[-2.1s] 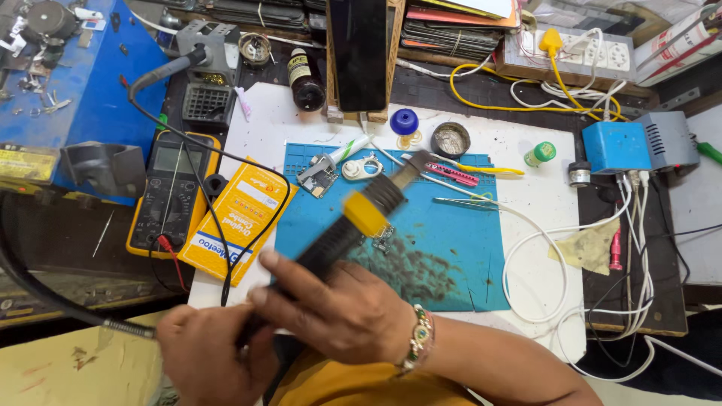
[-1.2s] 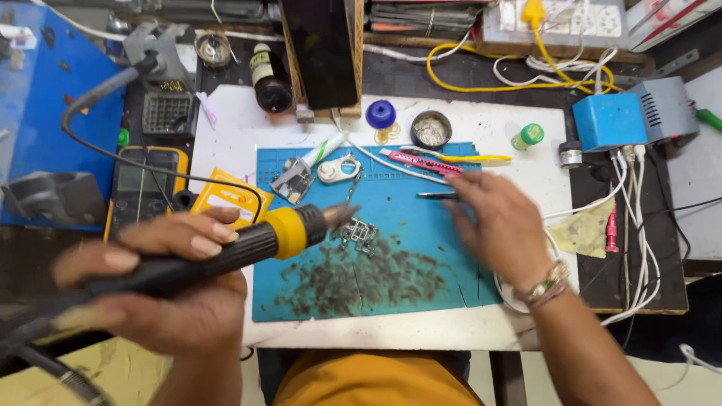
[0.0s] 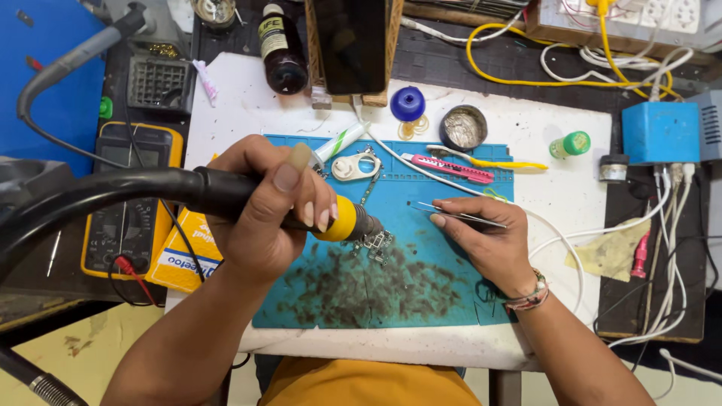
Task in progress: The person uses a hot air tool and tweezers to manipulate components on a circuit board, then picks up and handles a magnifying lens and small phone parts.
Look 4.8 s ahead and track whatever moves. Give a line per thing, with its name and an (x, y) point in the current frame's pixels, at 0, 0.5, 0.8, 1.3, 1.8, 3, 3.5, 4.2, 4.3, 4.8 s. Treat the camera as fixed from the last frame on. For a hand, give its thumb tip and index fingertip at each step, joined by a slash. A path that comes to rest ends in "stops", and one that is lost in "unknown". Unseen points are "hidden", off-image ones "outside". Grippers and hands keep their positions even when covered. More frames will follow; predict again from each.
black hot air gun with yellow collar: (235, 196) (254, 194) stops
curved metal tweezers: (463, 217) (456, 217) (457, 217) (439, 265) (430, 266) (426, 267) (425, 267) (425, 266) (425, 267) (433, 267)
left hand: (290, 167)/(283, 195) (305, 168)/(301, 196) (300, 168)/(297, 197) (306, 169)/(299, 202) stops
right hand: (441, 222)/(441, 207) (436, 221)/(434, 206) (438, 223)/(438, 208) (420, 265)/(422, 253) (410, 267)/(411, 255) (404, 268)/(408, 256) (404, 267)/(408, 255) (404, 267)/(408, 255) (404, 268)/(408, 256) (414, 268)/(417, 258)

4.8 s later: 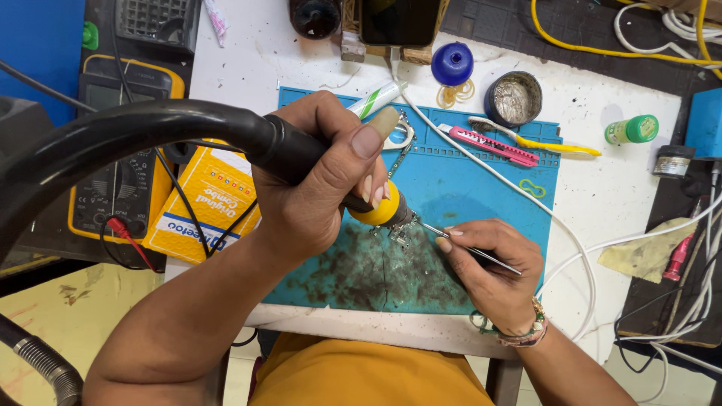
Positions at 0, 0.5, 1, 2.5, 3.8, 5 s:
curved metal tweezers: (473, 249) (469, 250) (469, 251) (490, 238) (471, 244) (471, 243)
right hand: (447, 246)/(453, 236) (444, 248)/(450, 239) (442, 249)/(448, 238) (471, 236)/(477, 221) (452, 240)/(461, 235) (449, 239)/(460, 233)

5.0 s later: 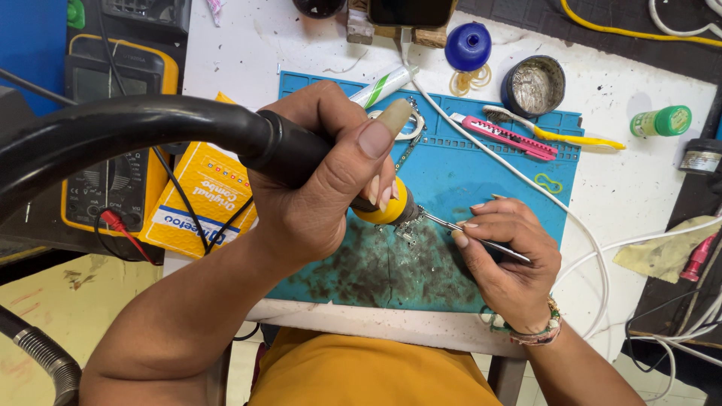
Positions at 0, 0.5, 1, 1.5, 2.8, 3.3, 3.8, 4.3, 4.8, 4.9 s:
black hot air gun with yellow collar: (298, 155) (298, 154) (300, 155) (299, 154) (299, 154) (298, 154) (293, 156) (278, 155) (277, 145) (284, 145)
left hand: (375, 132)/(354, 173) (376, 131)/(356, 172) (377, 133)/(357, 174) (376, 131)/(356, 172) (376, 131)/(356, 172) (376, 133)/(355, 173) (376, 132)/(355, 174) (362, 124)/(342, 168) (362, 132)/(341, 173) (371, 138)/(347, 178)

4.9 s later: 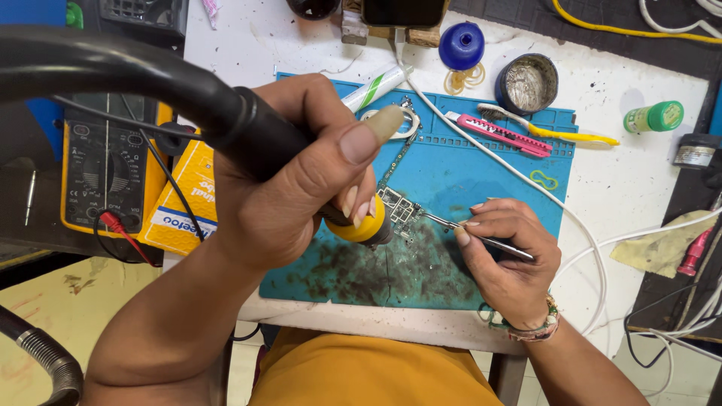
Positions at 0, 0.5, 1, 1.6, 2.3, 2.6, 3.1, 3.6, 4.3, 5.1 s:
black hot air gun with yellow collar: (269, 142) (185, 206) outside outside (19, 211) stops
curved metal tweezers: (482, 237) (491, 233) (487, 236) (497, 254) (526, 247) (514, 223) (486, 221) (473, 232) stops
left hand: (361, 136)/(338, 177) (278, 171)/(275, 208) outside outside/(51, 240) (400, 264)/(384, 202) (386, 230)/(399, 174) (379, 199)/(392, 179) (384, 227)/(394, 183) stops
right hand: (461, 233)/(472, 230) (471, 229)/(482, 223) (476, 235)/(484, 226) (478, 251)/(489, 244) (510, 243)/(522, 238) (501, 224)/(506, 211) (466, 222)/(476, 213) (452, 234)/(459, 227) stops

